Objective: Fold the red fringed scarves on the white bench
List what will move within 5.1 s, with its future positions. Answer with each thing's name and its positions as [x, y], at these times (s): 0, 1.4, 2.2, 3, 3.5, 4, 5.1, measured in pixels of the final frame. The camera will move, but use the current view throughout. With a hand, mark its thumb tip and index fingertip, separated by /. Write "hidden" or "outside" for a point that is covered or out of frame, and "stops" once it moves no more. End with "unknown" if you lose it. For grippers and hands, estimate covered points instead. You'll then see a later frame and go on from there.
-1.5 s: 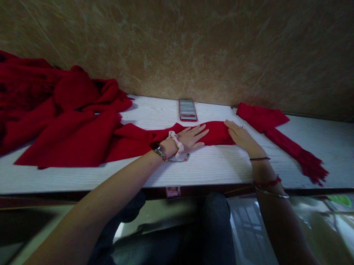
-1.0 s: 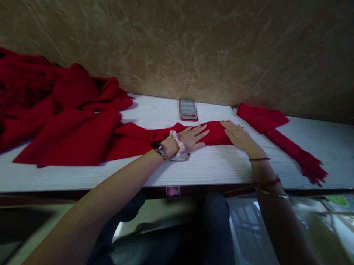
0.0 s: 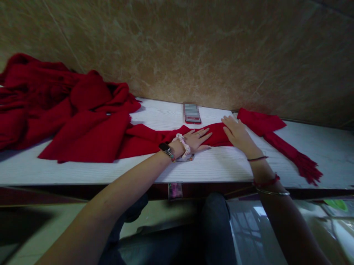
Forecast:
left hand: [209, 148]/[211, 134] [127, 136]/[131, 131] [118, 130]/[123, 117] [106, 128]/[105, 118] [122, 132]/[136, 124] unknown
right hand: [225, 129]/[219, 121] [189, 138]/[185, 131] [188, 140]/[185, 131] [204, 147]/[198, 136] [184, 144]/[178, 133] [188, 141]/[177, 134] [190, 150]/[180, 144]

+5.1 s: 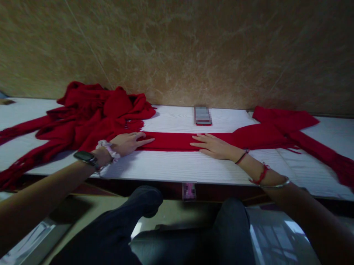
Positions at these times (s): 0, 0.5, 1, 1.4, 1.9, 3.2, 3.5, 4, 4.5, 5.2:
red fringed scarf: [170, 141] [176, 142] [176, 143] [189, 142] stops
left hand: [139, 142]/[153, 140] [159, 146]/[177, 142] [170, 146]/[176, 143] [185, 144]/[189, 134] [181, 143]/[181, 132] [176, 139]/[178, 128] [173, 140]/[174, 131] [160, 140]/[162, 132] [160, 141]/[165, 132] [181, 142]/[184, 133]
right hand: [201, 151]/[190, 145] [202, 148]/[191, 143] [200, 152]/[192, 144] [201, 145]/[197, 135] [187, 144]/[185, 134] [188, 144]/[186, 133] [189, 145]/[188, 135] [187, 144]/[186, 134] [185, 144]/[184, 134] [192, 145]/[190, 135]

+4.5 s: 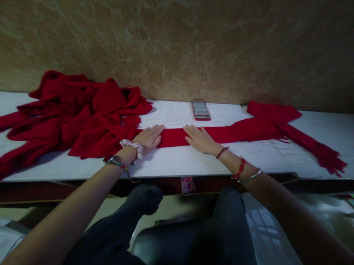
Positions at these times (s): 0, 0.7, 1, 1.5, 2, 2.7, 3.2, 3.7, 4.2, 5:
red fringed scarf: [174, 138] [174, 138] [174, 138] [174, 138] [174, 138] [174, 138] [174, 138] [174, 138] [187, 136] [188, 136]
left hand: [160, 137]/[163, 128] [182, 137]/[183, 128] [180, 137]/[182, 127] [178, 136]/[179, 127] [178, 136]/[179, 127] [194, 134]/[191, 124] unknown
right hand: [186, 138]/[183, 129] [193, 140]/[190, 130] [204, 137]/[202, 128] [210, 136]/[207, 127] [250, 126]/[247, 119] [250, 126]/[245, 120] [265, 126]/[263, 120] [205, 143]/[199, 132] [199, 145]/[193, 138] [197, 138]/[195, 140]

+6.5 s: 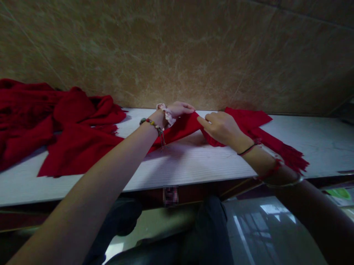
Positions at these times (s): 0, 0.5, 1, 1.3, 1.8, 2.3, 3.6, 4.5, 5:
red fringed scarf: [185, 125] [191, 141] [192, 137] [193, 136] [191, 137] [190, 137] [191, 137] [184, 140] [186, 138]
left hand: [193, 113]/[196, 113] [235, 127]/[230, 111] [225, 137]/[231, 126] [228, 141]/[232, 128] [222, 143]/[227, 131] [209, 143]/[225, 131] [229, 133]/[230, 130] unknown
right hand: [203, 123]/[199, 123] [244, 125]/[238, 122] [247, 130]/[242, 122] [246, 130]/[241, 119] [247, 132]/[241, 122] [245, 132]/[234, 123] [237, 119]/[230, 114] [238, 124]/[234, 123] [232, 127]/[227, 123]

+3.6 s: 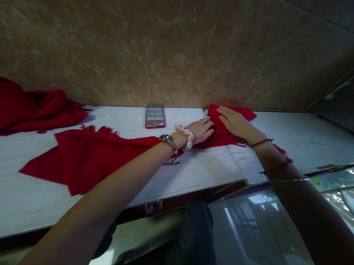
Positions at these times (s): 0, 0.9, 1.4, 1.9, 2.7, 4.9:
red fringed scarf: [163, 142] [164, 143] [163, 141] [166, 143] [153, 151] [138, 150]
right hand: [220, 118]/[214, 111] [223, 123]/[219, 121] [216, 126]/[211, 122] [202, 126]/[200, 120] [154, 143]/[149, 131] [161, 145]/[151, 139]

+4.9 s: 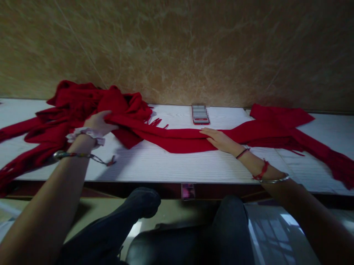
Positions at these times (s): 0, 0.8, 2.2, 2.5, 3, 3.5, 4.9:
red fringed scarf: [188, 140] [187, 141] [192, 149] [191, 146] [193, 138] [199, 140] [199, 140]
right hand: [207, 139]/[198, 133] [212, 138]/[203, 130] [233, 140]/[223, 134] [228, 146]/[218, 141] [225, 144]/[215, 138] [226, 144]/[215, 140] [225, 144]/[212, 140]

